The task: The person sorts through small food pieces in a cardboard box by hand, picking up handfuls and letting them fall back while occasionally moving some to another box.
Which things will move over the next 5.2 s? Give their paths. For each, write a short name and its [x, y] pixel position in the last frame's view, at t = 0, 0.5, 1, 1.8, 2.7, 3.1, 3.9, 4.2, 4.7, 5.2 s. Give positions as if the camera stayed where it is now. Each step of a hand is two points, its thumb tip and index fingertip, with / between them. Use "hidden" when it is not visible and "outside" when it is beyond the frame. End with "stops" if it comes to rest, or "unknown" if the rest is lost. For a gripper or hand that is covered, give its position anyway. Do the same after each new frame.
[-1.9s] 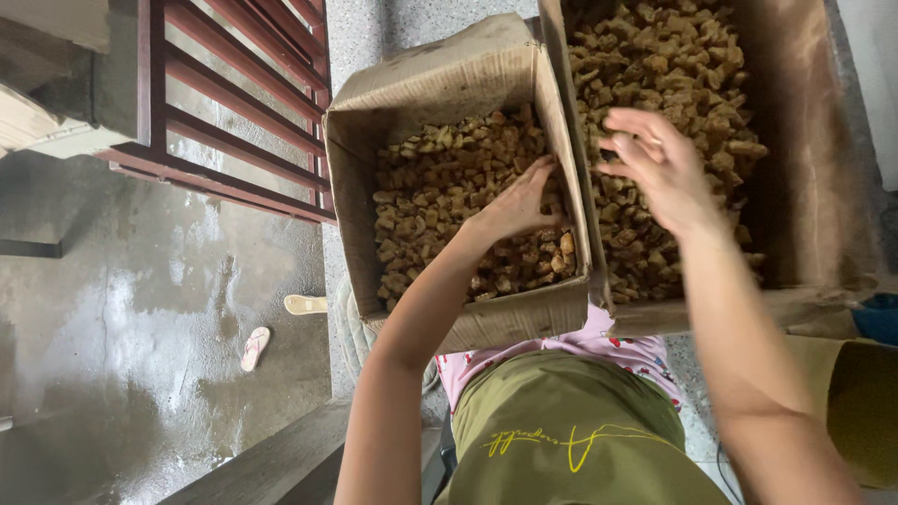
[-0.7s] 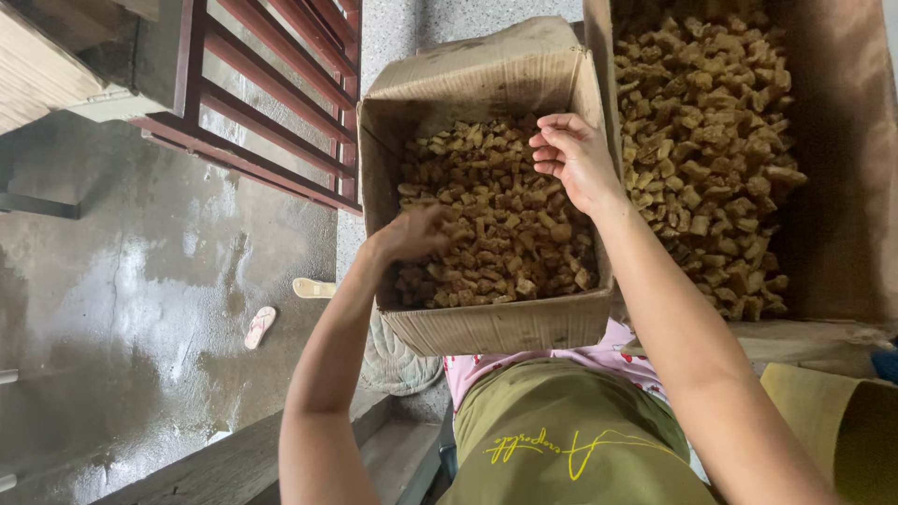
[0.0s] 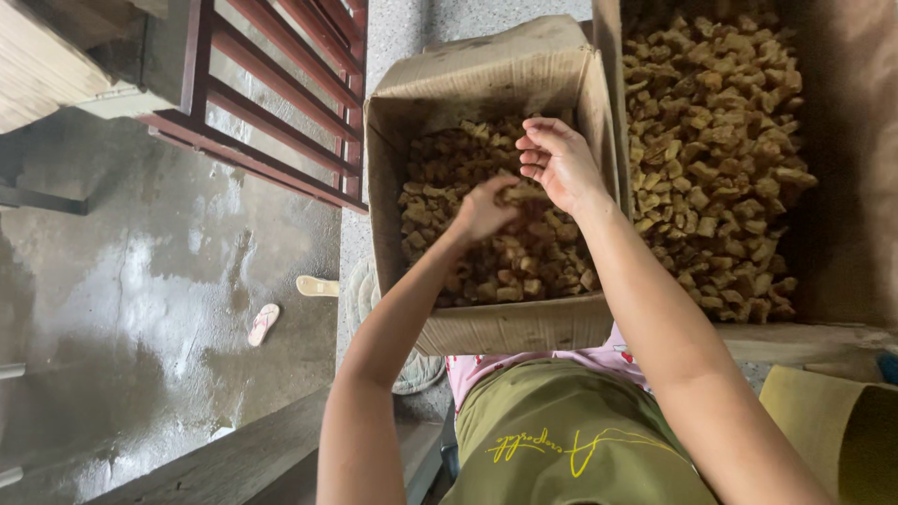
handful of golden food pieces: hidden [497, 140] [496, 134] [448, 144] [502, 151] [458, 151] [463, 142] [460, 141] [486, 151] [438, 143]
handful of golden food chunks: hidden hidden [525, 156] [536, 156] [537, 164] [533, 150] [548, 147] [547, 138] [537, 142] [553, 137]
left hand: [518, 215]/[516, 180] [493, 120]/[510, 116] [502, 129]/[507, 131] [425, 133]/[438, 114] [528, 148]/[519, 122] [438, 130]/[455, 123] [447, 123]/[462, 118] [448, 124]/[460, 118] [486, 129]/[492, 121] [427, 132]/[436, 122]
right hand: [534, 131]/[531, 125] [558, 123]/[552, 121] [559, 111]/[521, 125] [567, 111]/[532, 122] [555, 126]/[525, 138] [551, 122]/[529, 133] [559, 112]/[546, 108] [593, 96]/[542, 96] [601, 98]/[533, 99] [609, 97]/[551, 91]

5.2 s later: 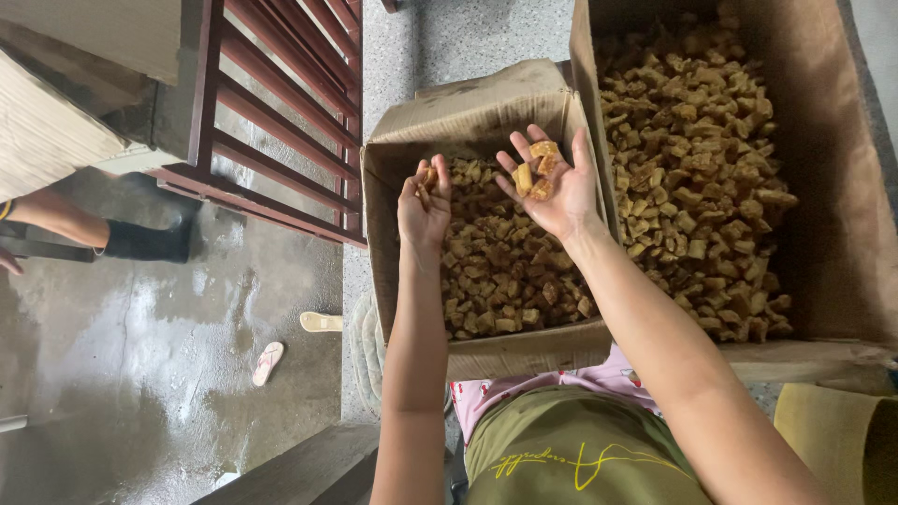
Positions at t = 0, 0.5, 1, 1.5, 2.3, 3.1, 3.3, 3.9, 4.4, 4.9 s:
handful of golden food pieces: [428, 181] [451, 172] [464, 184] [437, 183] [440, 185] [458, 182] [466, 187] [449, 184] [463, 179] [461, 178]
handful of golden food chunks: [535, 170] [534, 172] [530, 174] [537, 178] [529, 183] [511, 200] [515, 194] [525, 188] [515, 190] [527, 186]
left hand: [417, 172]/[425, 161] [450, 162]/[441, 139] [466, 161]/[472, 150] [412, 162]/[432, 156] [422, 163]/[432, 146] [484, 169]/[474, 163] [467, 162]/[461, 151] [426, 163]/[436, 155] [472, 181]/[461, 144] [450, 164]/[433, 152]
right hand: [584, 131]/[529, 128] [584, 129]/[529, 131] [572, 134]/[516, 138] [565, 135]/[523, 135] [550, 138]/[508, 147] [535, 142]/[484, 162] [535, 141]/[488, 157] [542, 154]/[508, 155] [528, 157]/[499, 160] [552, 151]/[516, 154]

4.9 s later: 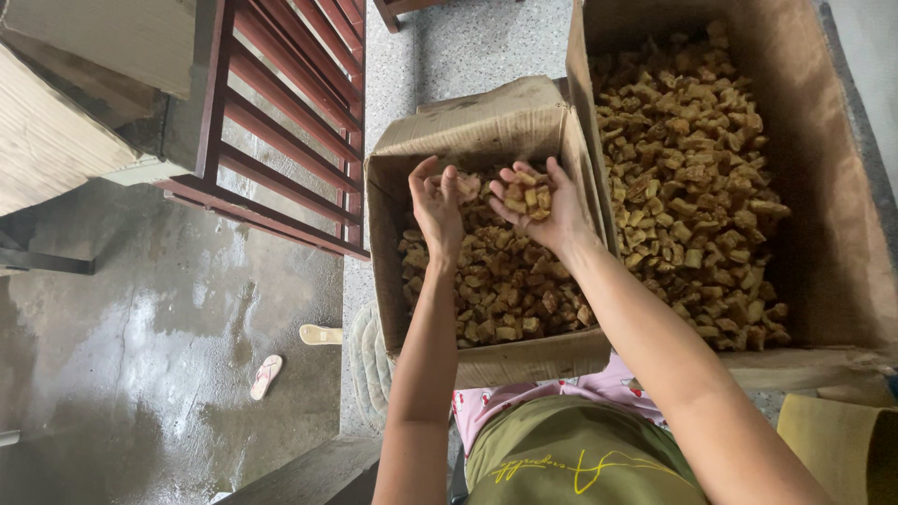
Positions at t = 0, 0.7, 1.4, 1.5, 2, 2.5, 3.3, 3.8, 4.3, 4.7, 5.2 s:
handful of golden food chunks: [528, 195] [547, 189] hidden hidden hidden hidden hidden hidden hidden hidden hidden
handful of golden food pieces: hidden hidden hidden hidden hidden hidden [486, 184] [520, 214] [518, 218] [521, 225] [478, 202]
left hand: [453, 173]/[436, 161] [454, 168]/[435, 152] [515, 214]/[499, 182] [525, 227]/[502, 190] [523, 292]/[506, 237] [520, 305]/[521, 266] [463, 159]/[480, 153] [523, 195]/[524, 178] [493, 187]/[520, 191] [511, 194]/[531, 199] [459, 178]/[480, 170]
right hand: [552, 162]/[517, 165] [553, 151]/[536, 164] [775, 204]/[766, 220] [772, 186]/[766, 199] [531, 183]/[526, 190] [529, 183]/[526, 190] [537, 178]/[527, 183] [525, 187]/[509, 194] [535, 180]/[531, 166] [541, 172]/[526, 164] [542, 182]/[537, 171]

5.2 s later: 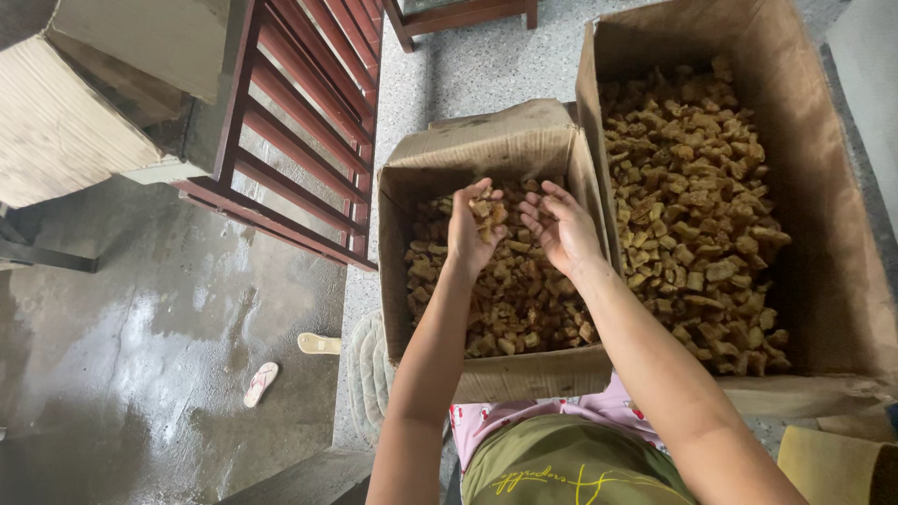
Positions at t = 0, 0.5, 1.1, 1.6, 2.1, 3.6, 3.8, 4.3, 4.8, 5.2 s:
handful of golden food pieces: [487, 213] [495, 203] [487, 213] [488, 199] [492, 200] [463, 206] [473, 200] [498, 202] [461, 209] [466, 207]
handful of golden food chunks: hidden [554, 215] [541, 202] [540, 210] [527, 222] [547, 216] [550, 210] [539, 218] [547, 212] [539, 219]
left hand: [469, 189]/[490, 183] [495, 183]/[502, 196] [483, 181]/[502, 194] [485, 185]/[491, 171] [494, 185]/[498, 176] [452, 184]/[464, 162] [464, 180]/[469, 168] [509, 189]/[511, 183] [450, 180]/[460, 170] [509, 193]/[518, 179]
right hand: [550, 196]/[544, 186] [573, 184]/[548, 190] [579, 176]/[535, 181] [573, 177]/[537, 187] [551, 187]/[517, 197] [550, 192]/[537, 181] [571, 186]/[534, 180] [562, 189]/[522, 197] [572, 185]/[534, 181] [561, 195]/[529, 194]

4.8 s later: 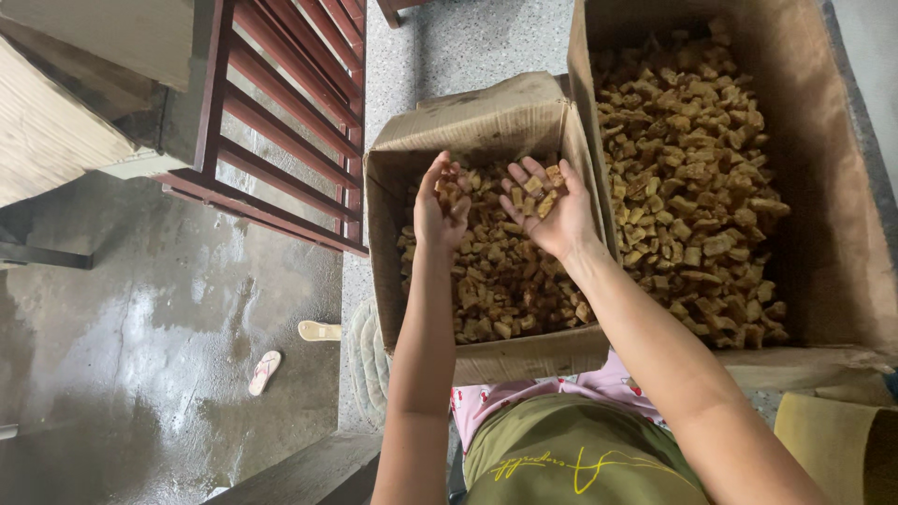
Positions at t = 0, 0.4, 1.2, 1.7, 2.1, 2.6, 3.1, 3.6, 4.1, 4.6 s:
handful of golden food pieces: [450, 192] [455, 190] [466, 187] [517, 195] [477, 186] [476, 180] [453, 188] [470, 179] [485, 190] [483, 161]
handful of golden food chunks: [539, 192] [531, 200] [539, 193] [533, 210] [543, 194] [536, 196] stops
left hand: [437, 163]/[447, 152] [498, 174]/[508, 158] [438, 161]/[471, 147] [542, 199]/[527, 179] [464, 167]/[470, 158] [471, 165]/[474, 155] [443, 167]/[449, 151] [448, 159]/[479, 168] [468, 165]/[471, 142] [481, 167]/[483, 151]
right hand: [564, 163]/[524, 160] [553, 174]/[520, 174] [563, 168]/[524, 157] [536, 177]/[519, 182] [568, 172]/[528, 165] [555, 174]/[520, 161] [566, 161]/[527, 153] stops

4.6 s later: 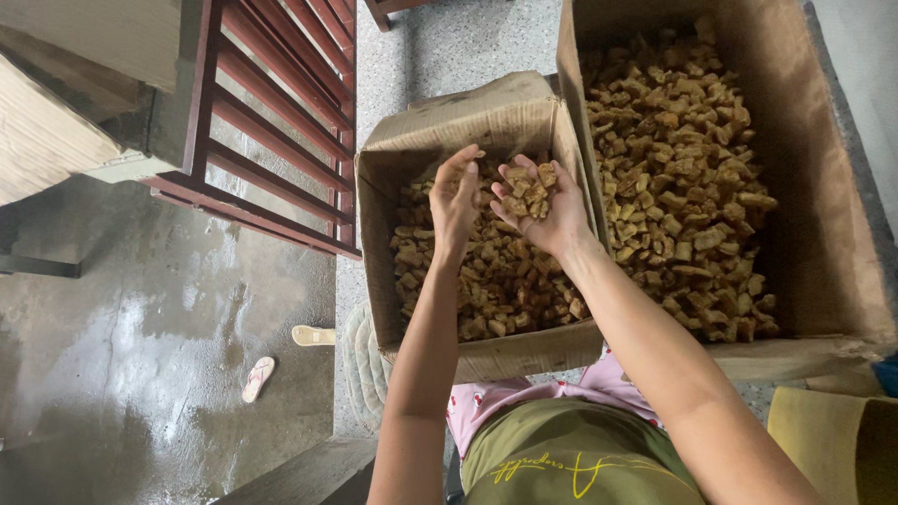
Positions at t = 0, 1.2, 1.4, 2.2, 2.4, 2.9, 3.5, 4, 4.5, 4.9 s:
handful of golden food chunks: [528, 191] [528, 193] [527, 191] [733, 262] hidden hidden hidden hidden hidden hidden
left hand: [472, 167]/[475, 151] [489, 170]/[478, 138] [463, 164]/[458, 150] [577, 269]/[562, 211] [570, 291]/[561, 232] [544, 288]/[546, 252] [539, 344]/[552, 290] [543, 346]/[554, 299] [509, 316]/[525, 276] [451, 175]/[459, 156]
right hand: [554, 166]/[516, 157] [554, 168]/[516, 165] [539, 159]/[519, 164] [801, 200]/[796, 189] [756, 148]/[755, 155] [553, 153]/[550, 154] [559, 170]/[557, 173] [551, 162]/[545, 165] [541, 160]/[531, 161] [519, 175]/[511, 177]

